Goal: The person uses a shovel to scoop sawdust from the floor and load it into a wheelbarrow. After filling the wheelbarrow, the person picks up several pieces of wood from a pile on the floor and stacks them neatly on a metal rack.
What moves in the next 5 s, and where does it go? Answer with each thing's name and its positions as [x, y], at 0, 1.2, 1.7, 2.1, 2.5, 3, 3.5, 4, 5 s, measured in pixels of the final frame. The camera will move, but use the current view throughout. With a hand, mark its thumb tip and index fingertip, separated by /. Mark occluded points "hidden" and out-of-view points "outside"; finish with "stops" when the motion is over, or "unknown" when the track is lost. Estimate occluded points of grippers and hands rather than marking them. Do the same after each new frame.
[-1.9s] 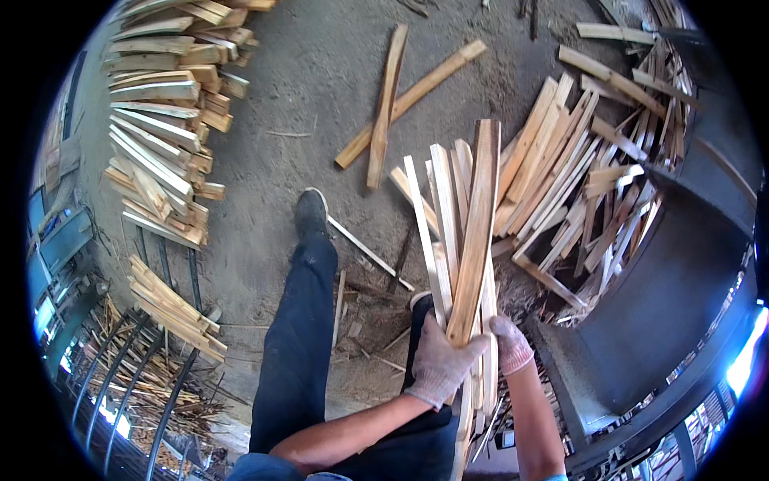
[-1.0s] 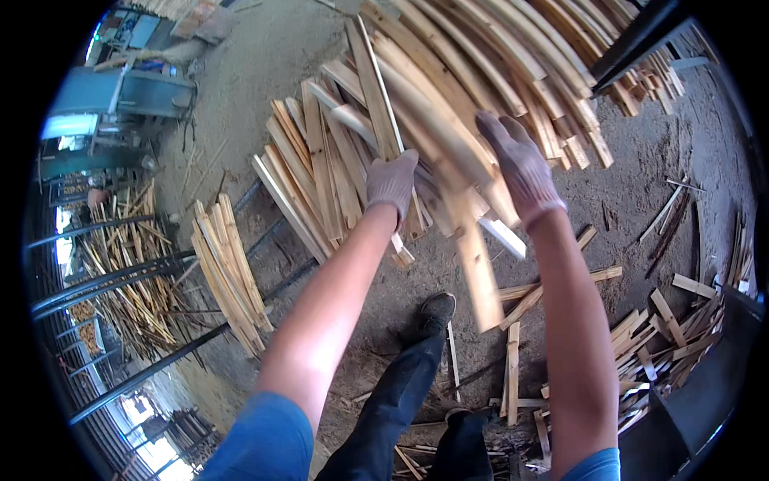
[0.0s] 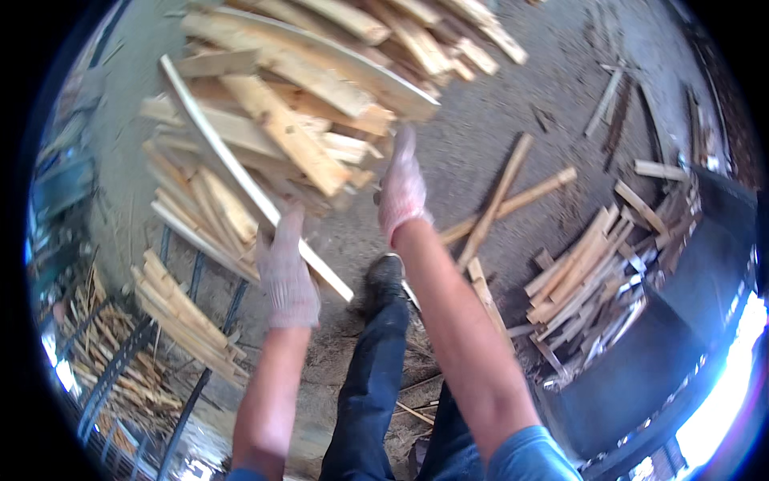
bundle of wide wooden slats: [583, 271] [583, 271] [561, 287] [567, 296] [566, 297] [566, 299] [571, 316] [570, 335] [445, 422]
left hand: [300, 208]/[299, 207] [525, 314]/[511, 288] [568, 268]/[554, 235] [568, 285]/[551, 252] [568, 286]/[551, 257] [570, 278]/[552, 257] [551, 295]/[536, 274] [537, 324]/[520, 301] [433, 424]/[402, 389]
right hand: [394, 146]/[407, 144] [547, 317]/[548, 316] [579, 289]/[579, 297] [570, 291]/[575, 292] [535, 322]/[534, 326] [577, 289]/[571, 295] [549, 307]/[542, 300] [539, 325]/[525, 315] [473, 417]/[460, 368]

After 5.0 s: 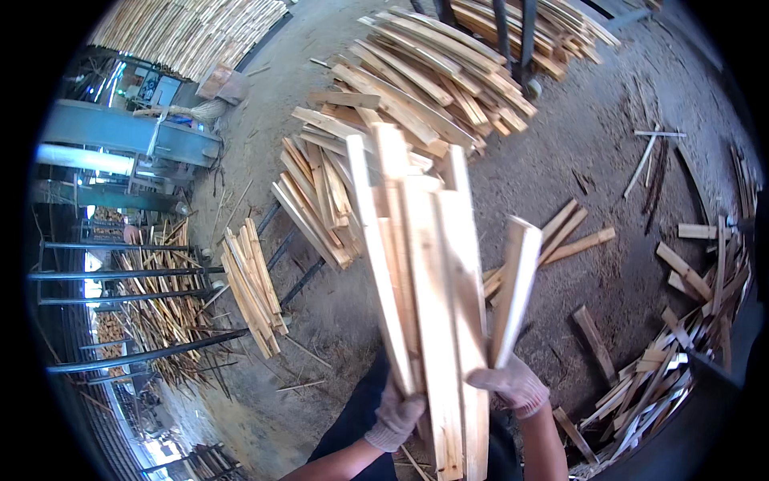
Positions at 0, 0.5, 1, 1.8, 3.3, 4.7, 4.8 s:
bundle of wide wooden slats: [433, 301] [299, 157] [318, 159] [326, 160] [493, 246] hidden hidden
left hand: [427, 389]/[414, 357] [325, 208]/[336, 216] [340, 198]/[329, 217] [341, 199]/[315, 209] [507, 437]/[510, 399] [611, 393]/[628, 363] [611, 396]/[619, 366]
right hand: [467, 376]/[472, 346] [338, 164]/[369, 149] [388, 122]/[403, 118] [415, 148]/[461, 154] [557, 453]/[559, 455] [616, 397]/[608, 408] [619, 396]/[606, 403]

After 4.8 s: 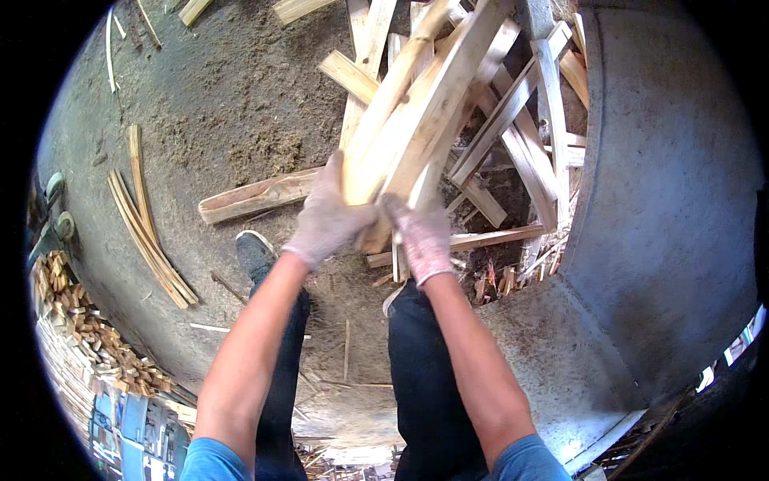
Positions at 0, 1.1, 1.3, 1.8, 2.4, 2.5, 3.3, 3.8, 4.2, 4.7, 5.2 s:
bundle of mixed wooden slats: [415, 114] [329, 124] [302, 121] [350, 141] [357, 152] [349, 156] [316, 159] [295, 156] [294, 151] [295, 162] [291, 160]
left hand: [375, 206]/[337, 152] [306, 255]/[285, 235] [288, 246]/[265, 230] [369, 147]/[334, 131] [381, 187]/[347, 175] [365, 191]/[340, 182] [277, 284]/[287, 276] [280, 248]/[269, 235] [304, 222]/[273, 183] [423, 204]/[399, 194] [308, 269]/[291, 246]
right hand: [376, 200]/[416, 191] [369, 243]/[394, 234] [317, 213]/[348, 199] [464, 164]/[506, 163] [399, 207]/[397, 209] [393, 221]/[384, 215] [357, 211]/[366, 218] [316, 271]/[350, 238] [516, 161]/[565, 139] [417, 178]/[416, 184] [396, 230]/[412, 226]

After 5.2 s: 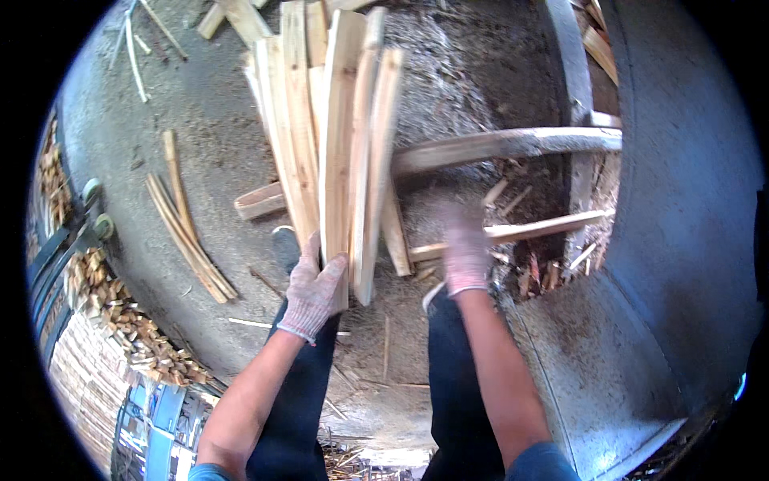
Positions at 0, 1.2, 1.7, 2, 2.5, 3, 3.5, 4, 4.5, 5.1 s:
bundle of mixed wooden slats: [327, 150] [340, 169] [355, 157] [359, 158] [346, 171] [355, 171] [361, 221] [318, 377] [242, 435] [243, 439]
left hand: [344, 258]/[328, 235] [330, 212]/[307, 200] [316, 204]/[303, 203] [328, 209]/[303, 207] [316, 228]/[326, 211] [340, 243]/[316, 219] [350, 333]/[316, 289] outside/[283, 437] outside/[272, 472] outside/[280, 462]
right hand: [436, 220]/[454, 218] [385, 197]/[416, 186] [491, 171]/[531, 158] [410, 220]/[433, 202] [379, 213]/[388, 215] [383, 217]/[379, 215] [398, 300]/[387, 288] [379, 480]/[383, 434] outside/[346, 471] [271, 479]/[282, 459]

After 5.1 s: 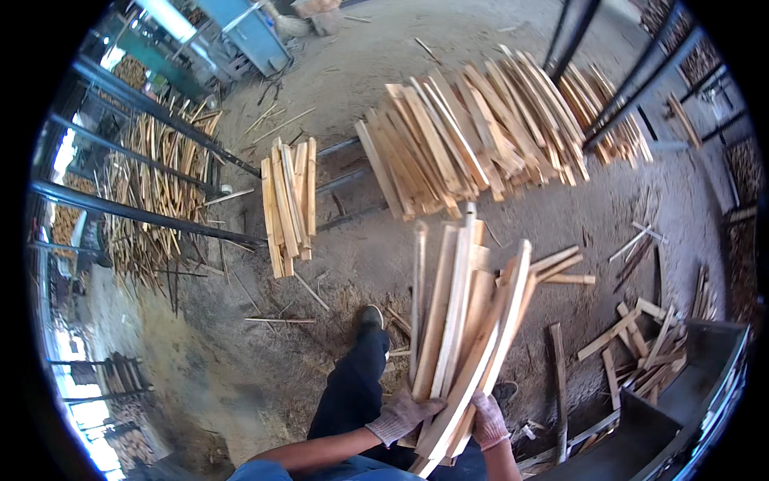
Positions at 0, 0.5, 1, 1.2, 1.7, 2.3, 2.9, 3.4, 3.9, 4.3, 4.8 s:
bundle of mixed wooden slats: [463, 337] [316, 226] [358, 180] [364, 177] [364, 177] [364, 177] [364, 177] [364, 177] hidden hidden hidden
small bunch of narrow wooden planks: [555, 267] [555, 267] [555, 267] [555, 267] [555, 267] [555, 267] [555, 267] [555, 267] [555, 267] [551, 277] [555, 290]
left hand: [445, 402]/[418, 370] [310, 266]/[296, 263] [356, 192]/[341, 197] [364, 225]/[352, 229] [336, 216]/[338, 224] [335, 257]/[329, 252] [289, 279]/[286, 268] [423, 260]/[438, 233] [504, 244]/[514, 222] [509, 239]/[520, 212] [509, 240]/[522, 218]
right hand: [474, 393]/[463, 387] [333, 246]/[337, 260] [373, 178]/[379, 187] [428, 294]/[442, 296] [486, 413]/[486, 411] [415, 390]/[415, 396] [375, 388]/[374, 394] [466, 367]/[462, 379] [510, 314]/[513, 340] [521, 269]/[535, 295] [529, 295]/[527, 302]

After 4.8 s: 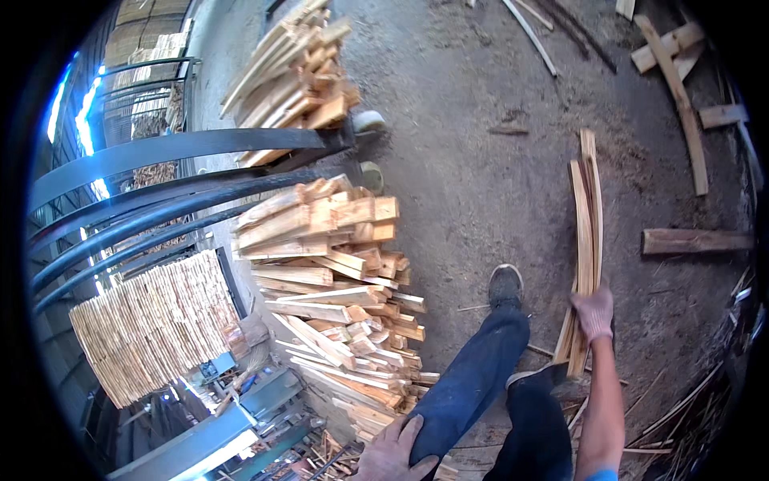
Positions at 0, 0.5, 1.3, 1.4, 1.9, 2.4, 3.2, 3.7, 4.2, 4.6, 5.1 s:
small bunch of narrow wooden planks: [585, 253] [576, 430] hidden hidden hidden outside hidden hidden hidden hidden hidden
left hand: [430, 460]/[415, 418] [456, 449]/[437, 407] unknown
right hand: [575, 293]/[586, 287] [541, 480]/[565, 444] unknown

